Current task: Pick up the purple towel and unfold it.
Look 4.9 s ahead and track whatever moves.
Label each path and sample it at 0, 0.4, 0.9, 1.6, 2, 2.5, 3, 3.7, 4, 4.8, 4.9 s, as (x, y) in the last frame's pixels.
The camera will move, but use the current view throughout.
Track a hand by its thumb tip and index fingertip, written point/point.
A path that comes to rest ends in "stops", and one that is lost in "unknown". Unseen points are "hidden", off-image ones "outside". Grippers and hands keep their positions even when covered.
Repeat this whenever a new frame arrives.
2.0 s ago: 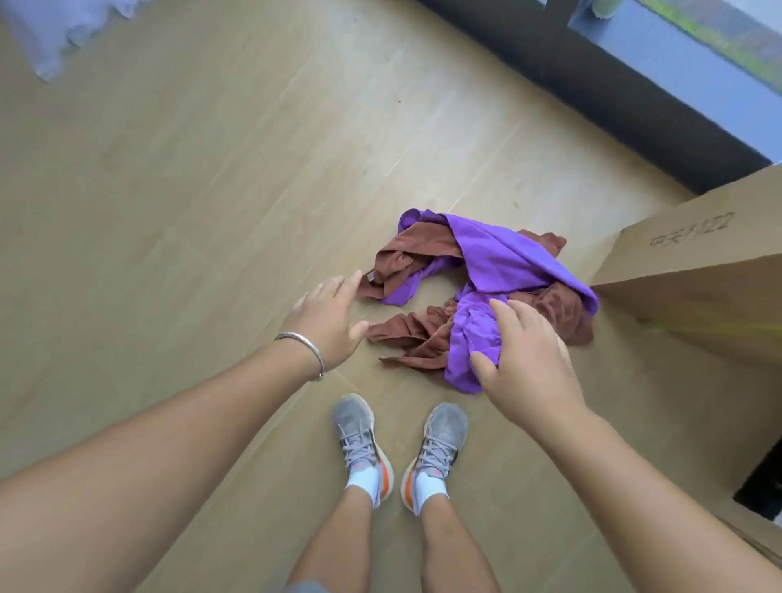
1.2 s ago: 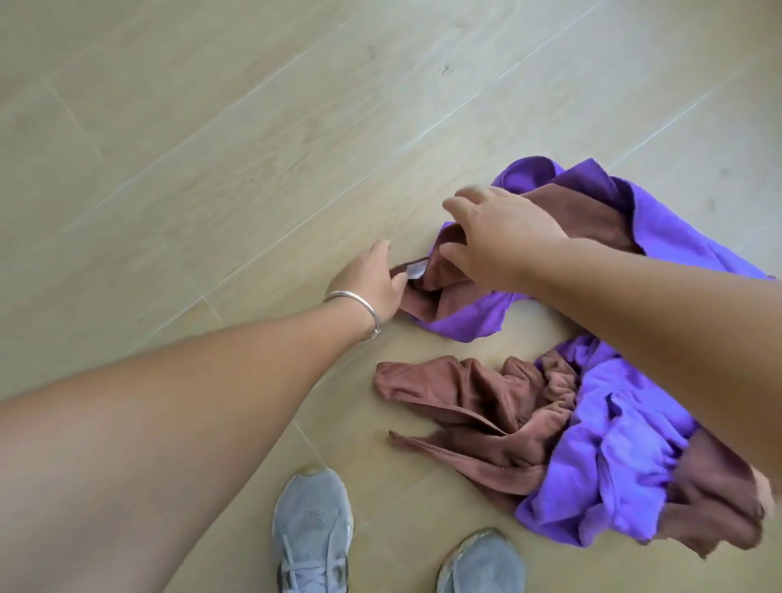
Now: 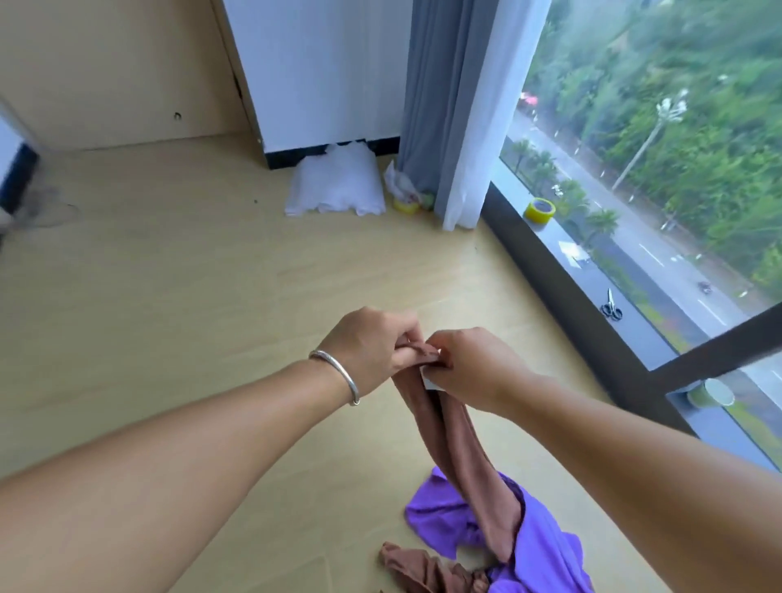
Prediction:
brown towel: (462, 446) (238, 386) (75, 409) (56, 587) (90, 580) (14, 400) (36, 402) (174, 546) (195, 532) (228, 502) (226, 481)
left hand: (437, 355)/(416, 350) (215, 330)/(220, 330) (11, 398)/(38, 395) outside outside outside outside outside (113, 534)/(115, 531) (192, 503)/(192, 486) (191, 480)/(189, 457)
right hand: (431, 368)/(431, 364) (236, 316)/(239, 333) (94, 345)/(79, 351) outside (198, 548)/(197, 554) (138, 297)/(147, 307) (160, 397)/(163, 403) (261, 583)/(258, 586) (272, 485)/(269, 496) (258, 496)/(256, 474) (254, 467)/(250, 444)

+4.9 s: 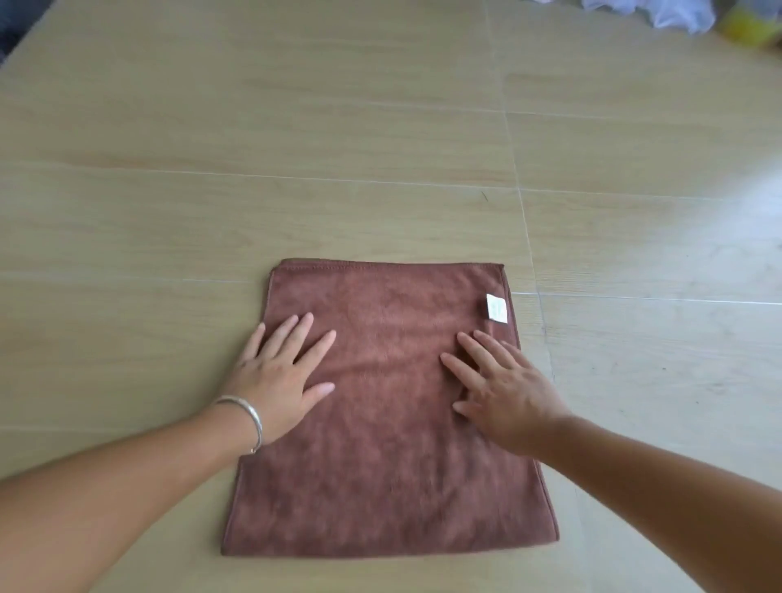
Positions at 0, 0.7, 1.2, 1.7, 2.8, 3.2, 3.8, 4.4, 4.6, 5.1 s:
brown towel: (391, 403) (391, 375) (395, 328) hidden hidden hidden hidden hidden hidden hidden
left hand: (330, 377)/(325, 330) (299, 499)/(323, 438) (218, 410)/(290, 360) unknown
right hand: (454, 398)/(446, 347) (507, 507)/(481, 449) (567, 394)/(525, 355) unknown

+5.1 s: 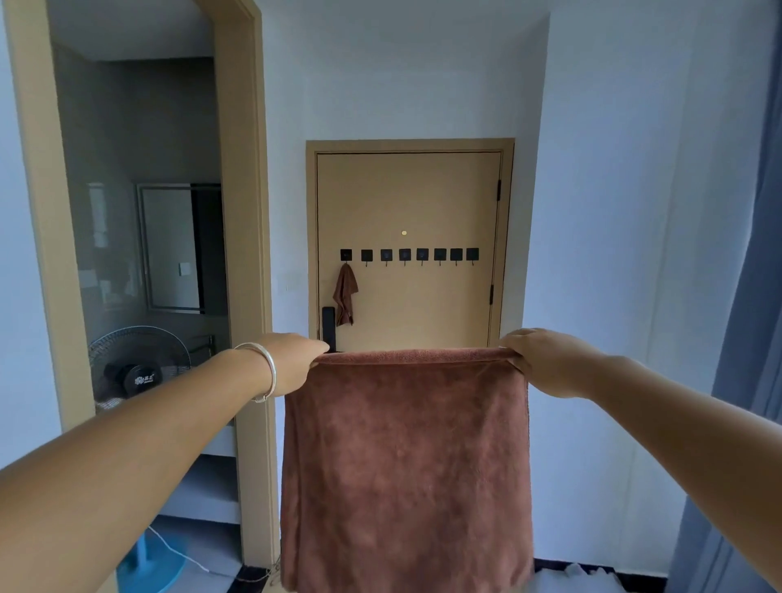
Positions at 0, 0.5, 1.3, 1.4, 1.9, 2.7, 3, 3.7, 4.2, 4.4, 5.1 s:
brown towel: (409, 474) (465, 348) (386, 307) (371, 296) (336, 288) (353, 274) (348, 270) (337, 259) (349, 260) (352, 267) (356, 258)
left hand: (299, 354)/(305, 368) (346, 310)/(354, 320) (325, 295)/(331, 302) (320, 289)/(327, 296) (302, 288)/(307, 293) (323, 272)/(328, 274) (329, 273)/(333, 276) (348, 272)/(348, 271) (351, 269)/(356, 263) (358, 281)/(363, 276) (365, 263)/(368, 261)
right hand: (507, 350)/(511, 369) (494, 305)/(491, 316) (432, 293)/(430, 298) (422, 286)/(422, 292) (391, 286)/(392, 294) (391, 273)/(390, 280) (390, 273)/(383, 279) (380, 272)/(372, 267) (377, 268)/(375, 261) (374, 284)/(372, 275) (398, 268)/(396, 264)

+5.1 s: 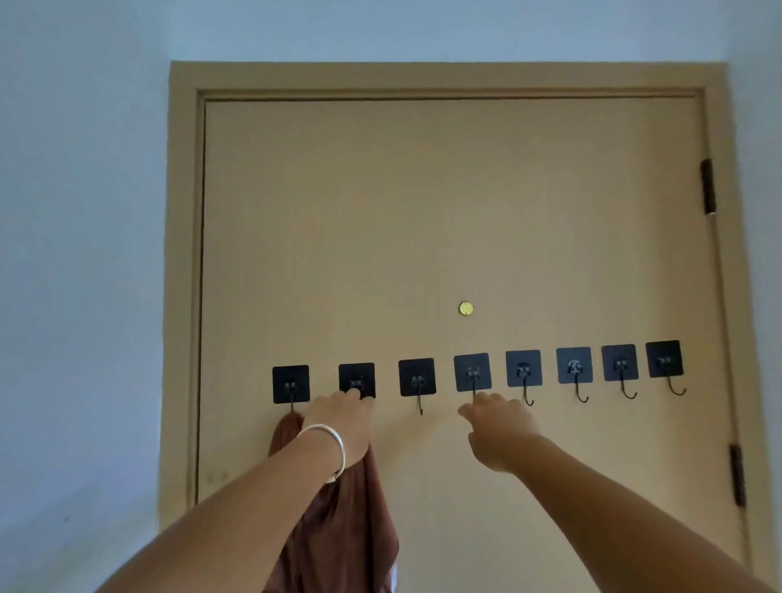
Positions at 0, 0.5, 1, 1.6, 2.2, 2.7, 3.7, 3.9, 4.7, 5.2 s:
left hand: (359, 418)/(366, 406) (579, 431)/(584, 392) outside unknown
right hand: (477, 426)/(462, 408) (707, 452)/(684, 415) unknown

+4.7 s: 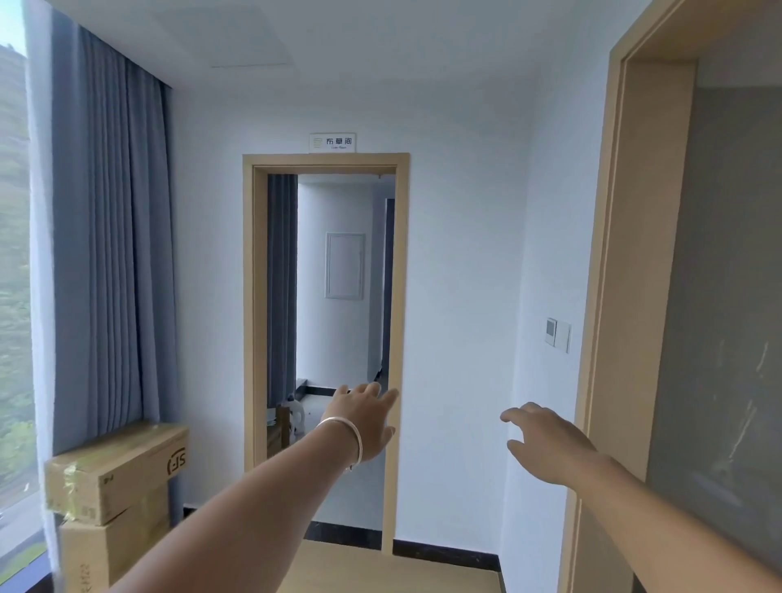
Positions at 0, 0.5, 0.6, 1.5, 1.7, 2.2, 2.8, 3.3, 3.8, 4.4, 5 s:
left hand: (394, 423)/(394, 388) (418, 386)/(417, 364) (418, 376)/(417, 356) (358, 352)/(352, 337) (337, 351)/(328, 338) (287, 368)/(275, 356) (183, 417)/(164, 408) (126, 506)/(96, 509) outside outside outside
right hand: (512, 433)/(501, 409) (509, 400)/(500, 382) (499, 389)/(492, 370) (395, 348)/(397, 339) (371, 346)/(371, 337) (319, 354)/(313, 345) (222, 393)/(209, 384) (164, 465)/(145, 463) (162, 553)/(142, 562) outside outside

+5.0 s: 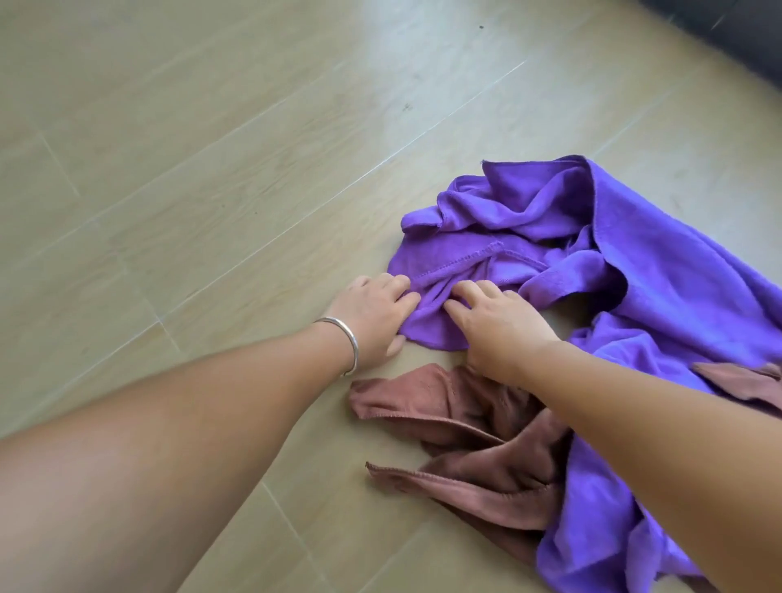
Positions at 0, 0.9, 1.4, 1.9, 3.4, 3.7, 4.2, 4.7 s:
purple towel: (574, 232) hidden hidden hidden hidden hidden hidden outside

